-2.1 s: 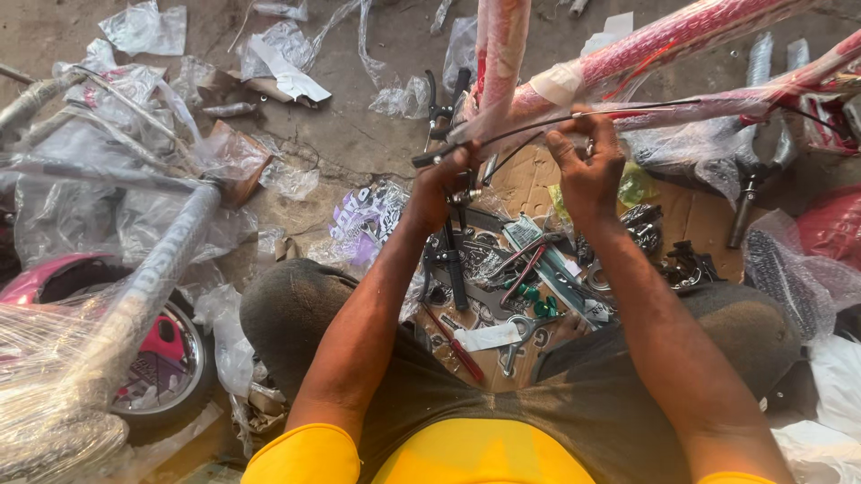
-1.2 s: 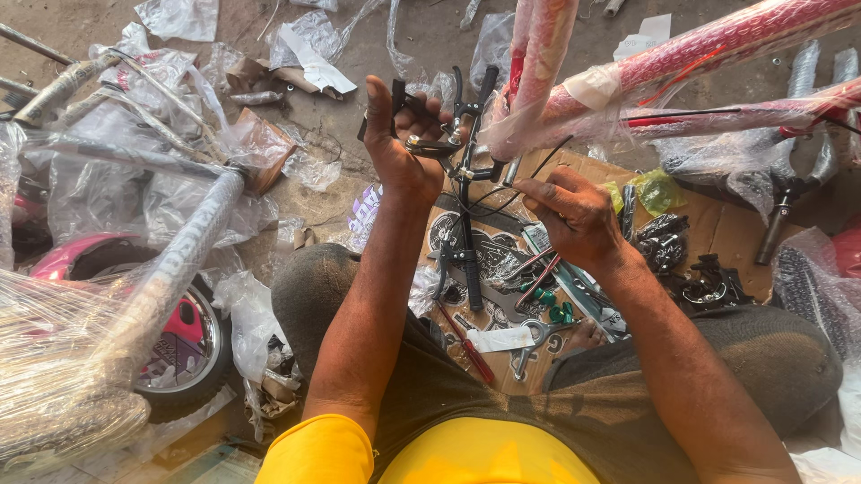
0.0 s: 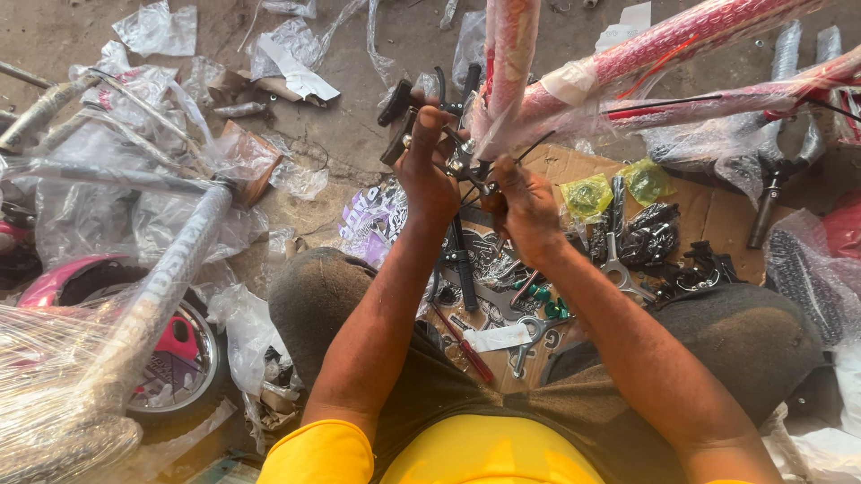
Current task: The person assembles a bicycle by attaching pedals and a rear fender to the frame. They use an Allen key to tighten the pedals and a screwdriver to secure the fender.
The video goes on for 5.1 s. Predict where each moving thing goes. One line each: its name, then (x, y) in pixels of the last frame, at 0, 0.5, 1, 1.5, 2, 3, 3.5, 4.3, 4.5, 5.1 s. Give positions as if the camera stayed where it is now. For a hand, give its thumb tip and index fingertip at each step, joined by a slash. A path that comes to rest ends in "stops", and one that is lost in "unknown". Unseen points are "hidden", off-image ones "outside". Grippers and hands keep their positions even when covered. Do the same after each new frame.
black bicycle brake caliper: (420, 132) (424, 132) (429, 130) (436, 132) (433, 133) (427, 133) (430, 133) (435, 111) (445, 105) (451, 116)
left hand: (419, 116)/(429, 100) (418, 113)/(431, 100) (423, 110)/(439, 106) (433, 104)/(446, 112) (422, 106)/(438, 114) (414, 108)/(433, 110) (418, 107)/(437, 116) (476, 104)/(443, 97) (494, 113)/(442, 89) (501, 117)/(454, 101)
right hand: (510, 162)/(494, 189) (521, 166)/(506, 189) (520, 163)/(510, 175) (487, 173)/(487, 163) (487, 167)/(484, 157) (483, 161)/(478, 152) (480, 161)/(474, 150) (478, 166)/(475, 150) (490, 161)/(489, 151) (495, 166)/(495, 161)

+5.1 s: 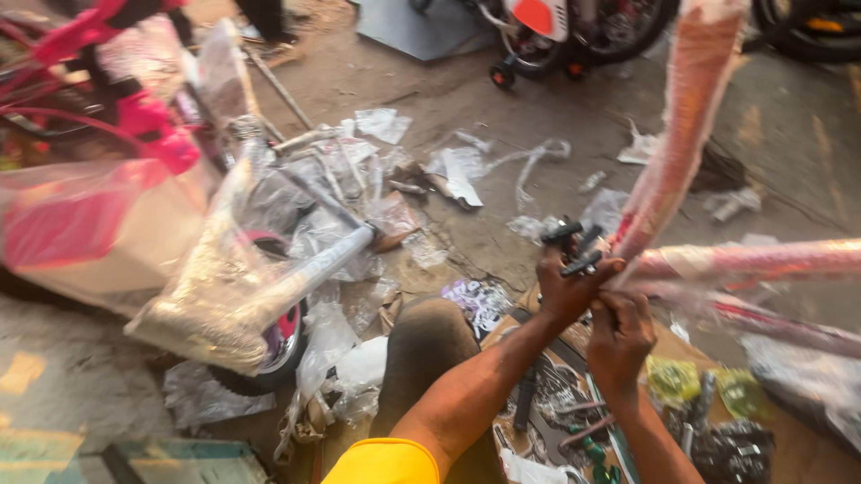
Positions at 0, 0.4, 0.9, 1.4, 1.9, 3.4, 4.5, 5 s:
black bicycle brake caliper: (577, 249) (586, 256) (582, 245) (562, 237) (559, 237) (571, 247) (561, 264) (592, 263)
left hand: (618, 265)/(582, 241) (630, 276)/(587, 245) (620, 257)/(582, 240) (601, 237)/(572, 230) (594, 236)/(571, 232) (604, 254)/(588, 249) (559, 234)/(565, 243) (618, 275)/(602, 253)
right hand: (599, 299)/(601, 295) (625, 299)/(626, 292) (614, 313)/(604, 303) (608, 313)/(605, 298) (607, 312)/(599, 302) (667, 332)/(661, 317) (617, 335)/(613, 323) (635, 315)/(625, 316)

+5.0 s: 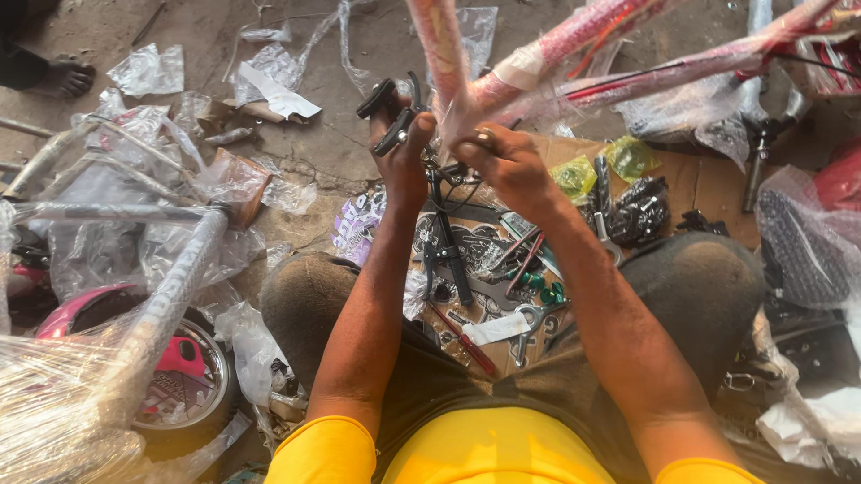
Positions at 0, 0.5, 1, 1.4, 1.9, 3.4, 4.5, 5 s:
black bicycle brake caliper: (396, 118) (427, 126) (419, 120) (435, 128) (439, 132) (421, 125) stops
left hand: (423, 118)/(405, 99) (471, 144)/(433, 95) (470, 129)/(419, 85) (493, 155)/(434, 92) (493, 159)/(431, 92) (462, 146)/(437, 97) (446, 155)/(444, 107) (463, 153)/(443, 103)
right hand: (461, 149)/(456, 155) (462, 160)/(451, 149) (460, 158)/(456, 156) (478, 170)/(465, 167) (482, 169)/(468, 162) (480, 184)/(467, 169) (461, 185)/(451, 177) (465, 182)/(466, 192)

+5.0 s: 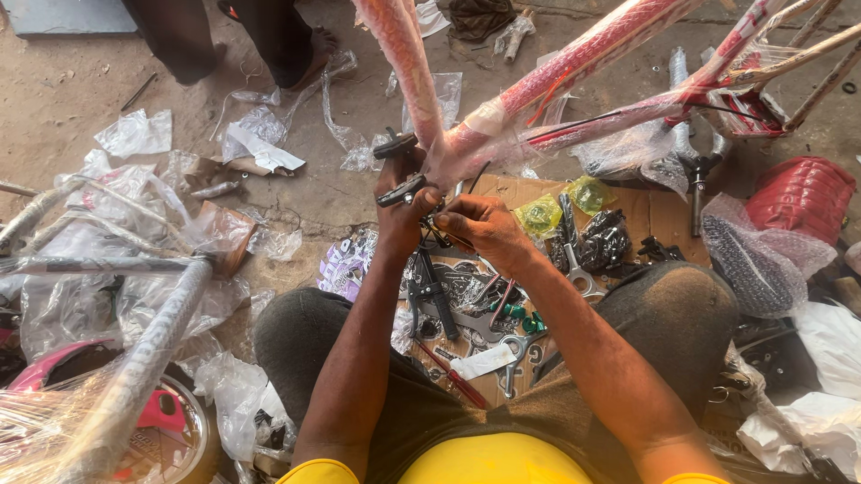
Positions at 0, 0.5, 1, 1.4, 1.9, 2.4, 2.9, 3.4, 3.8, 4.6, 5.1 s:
black bicycle brake caliper: (404, 172) (430, 188) (402, 168) (414, 171) (407, 165) (409, 164) (419, 169) (438, 178) (417, 169) (407, 164) (405, 164)
left hand: (439, 188)/(419, 149) (485, 209)/(403, 137) (452, 173)/(397, 144) (464, 177)/(411, 143) (450, 171)/(408, 144) (439, 168)/(419, 147) (478, 186)/(413, 138) (496, 197)/(426, 137) (473, 176)/(411, 141) (453, 164)/(406, 142) (449, 161)/(402, 145)
right hand: (442, 216)/(443, 226) (470, 245)/(455, 236) (483, 216)/(472, 191) (471, 219)/(458, 194) (469, 215)/(453, 189) (461, 209)/(449, 186) (469, 226)/(460, 209) (482, 227)/(479, 215) (480, 212)/(469, 187) (469, 212)/(455, 183) (463, 212)/(450, 184)

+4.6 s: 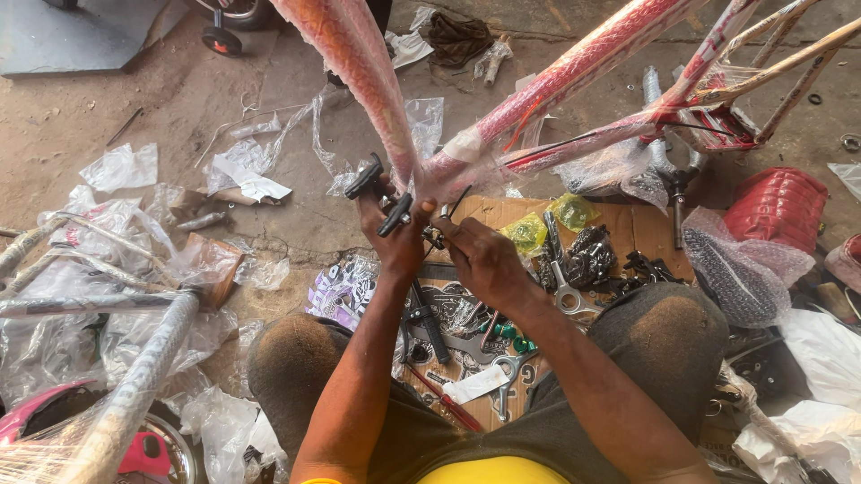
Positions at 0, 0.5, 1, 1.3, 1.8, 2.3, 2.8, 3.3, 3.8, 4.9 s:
black bicycle brake caliper: (386, 199) (384, 200) (385, 198) (384, 199) (383, 197) (384, 197) (394, 196) (412, 204) (378, 194) (398, 240)
left hand: (431, 198)/(385, 176) (427, 196)/(381, 180) (428, 197)/(385, 179) (429, 199)/(383, 180) (428, 194)/(383, 179) (428, 192)/(384, 176) (445, 193)/(389, 170) (465, 215)/(394, 164) (429, 190)/(367, 168) (399, 212)/(421, 208)
right hand: (450, 243)/(435, 216) (443, 244)/(429, 218) (445, 244)/(430, 218) (442, 244)/(429, 218) (442, 242)/(429, 215) (447, 249)/(427, 214) (455, 250)/(440, 215) (460, 261)/(460, 263) (461, 240)/(458, 211) (442, 207)/(448, 193)

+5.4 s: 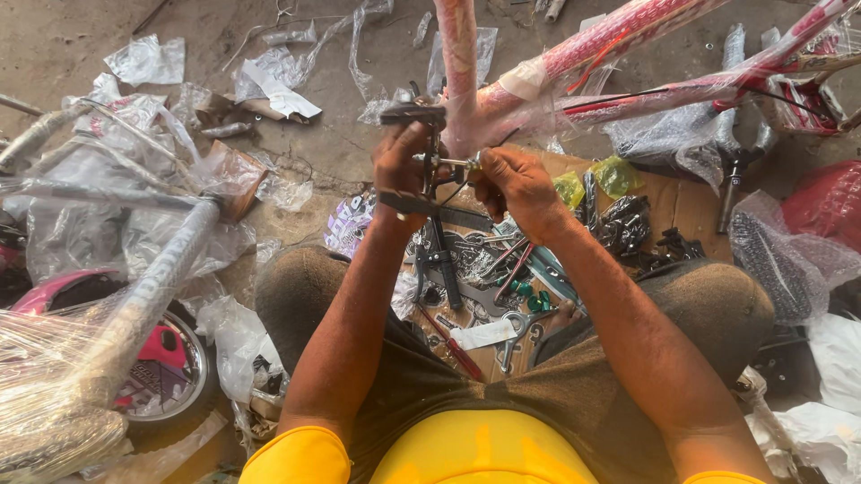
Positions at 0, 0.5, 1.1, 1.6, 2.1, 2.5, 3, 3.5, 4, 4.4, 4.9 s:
black bicycle brake caliper: (425, 161) (435, 165) (440, 158) (439, 157) (448, 164) (444, 160) (389, 113) (420, 96) (427, 94) (415, 97) (403, 102)
left hand: (417, 126)/(428, 109) (442, 136)/(450, 125) (441, 129)/(451, 117) (438, 124)/(443, 112) (446, 131)/(453, 122) (436, 127)/(442, 114) (374, 95)/(385, 89) (406, 72)/(417, 68) (406, 71)/(414, 66) (394, 82)/(409, 74) (390, 127)/(403, 129)
right hand: (488, 156)/(478, 183) (472, 192)/(486, 196) (488, 171)/(486, 173) (492, 164)/(488, 159) (482, 165)/(475, 168) (488, 163)/(483, 155) (490, 176)/(486, 172) (494, 185)/(489, 180) (485, 183)/(480, 181) (479, 206)/(475, 202) (449, 210)/(452, 211)

